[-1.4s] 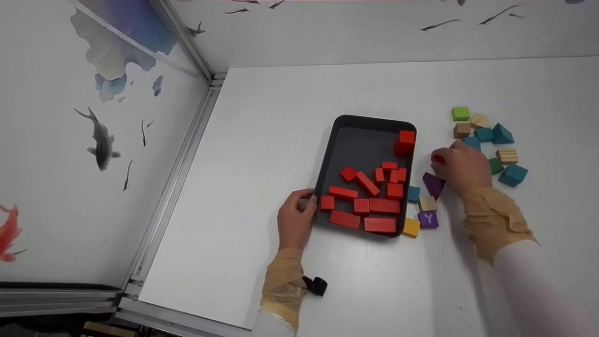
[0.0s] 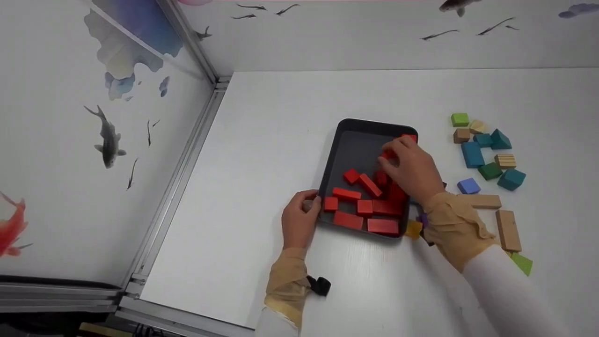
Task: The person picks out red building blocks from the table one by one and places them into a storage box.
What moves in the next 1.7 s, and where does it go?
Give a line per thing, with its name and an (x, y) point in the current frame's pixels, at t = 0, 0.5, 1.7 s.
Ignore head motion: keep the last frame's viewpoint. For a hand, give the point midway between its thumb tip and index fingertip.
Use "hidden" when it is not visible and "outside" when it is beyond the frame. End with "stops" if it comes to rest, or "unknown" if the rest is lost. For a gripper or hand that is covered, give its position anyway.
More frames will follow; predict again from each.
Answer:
small red block: (388, 154) (377, 165) (375, 170)
right hand: (385, 159) (375, 168) (377, 170)

